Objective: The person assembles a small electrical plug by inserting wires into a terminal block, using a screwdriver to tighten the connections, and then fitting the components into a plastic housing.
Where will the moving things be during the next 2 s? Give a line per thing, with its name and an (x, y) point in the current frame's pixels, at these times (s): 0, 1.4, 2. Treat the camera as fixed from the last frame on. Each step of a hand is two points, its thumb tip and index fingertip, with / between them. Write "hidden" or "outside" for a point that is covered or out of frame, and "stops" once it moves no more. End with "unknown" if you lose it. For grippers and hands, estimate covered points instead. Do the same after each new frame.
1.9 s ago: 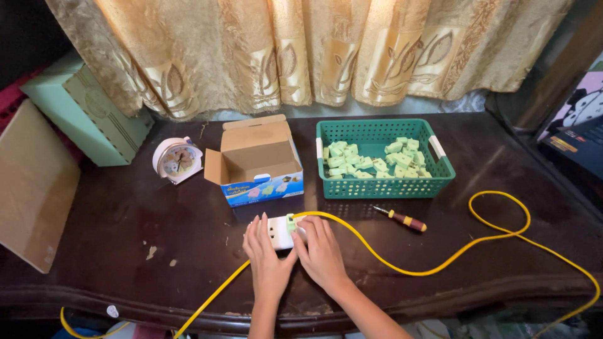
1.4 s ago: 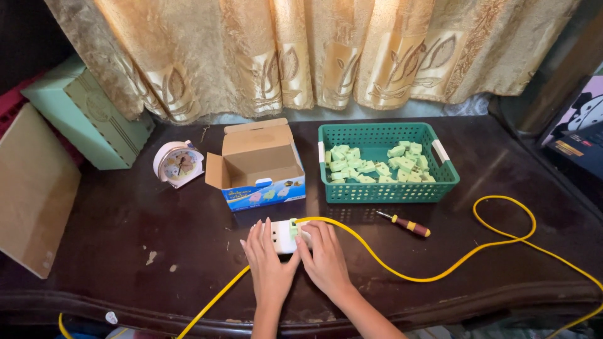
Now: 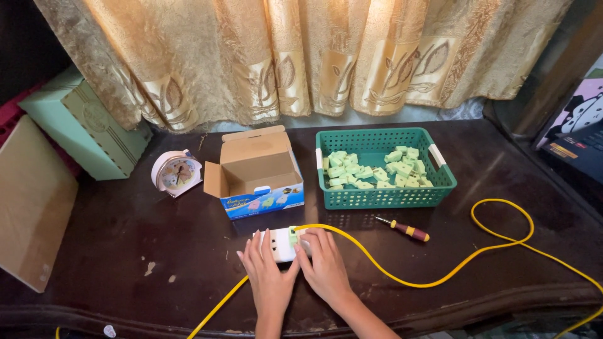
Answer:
right hand: (297, 247)/(300, 240) (299, 246)/(303, 240) (322, 308)/(320, 292)

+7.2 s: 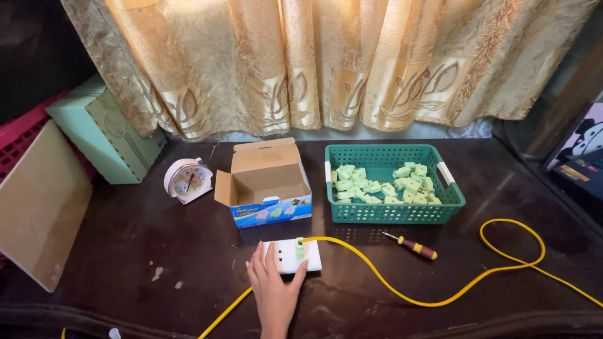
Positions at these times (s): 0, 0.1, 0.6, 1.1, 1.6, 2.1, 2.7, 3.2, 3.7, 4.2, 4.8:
right hand: outside (333, 334)/outside (291, 255)/(294, 241) (293, 256)/(297, 245) (295, 256)/(296, 241) (293, 257)/(297, 243) (294, 259)/(299, 240) (294, 258)/(298, 244) (294, 258)/(298, 245) (295, 258)/(299, 245) (294, 258)/(299, 239)

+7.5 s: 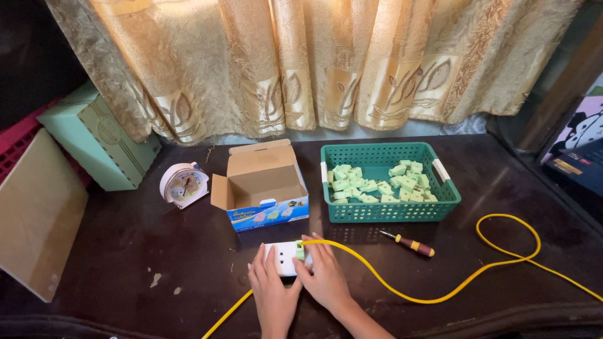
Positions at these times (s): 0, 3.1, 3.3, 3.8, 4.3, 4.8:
right hand: (295, 260)/(300, 248) outside outside/(310, 327) (297, 251)/(299, 240) stops

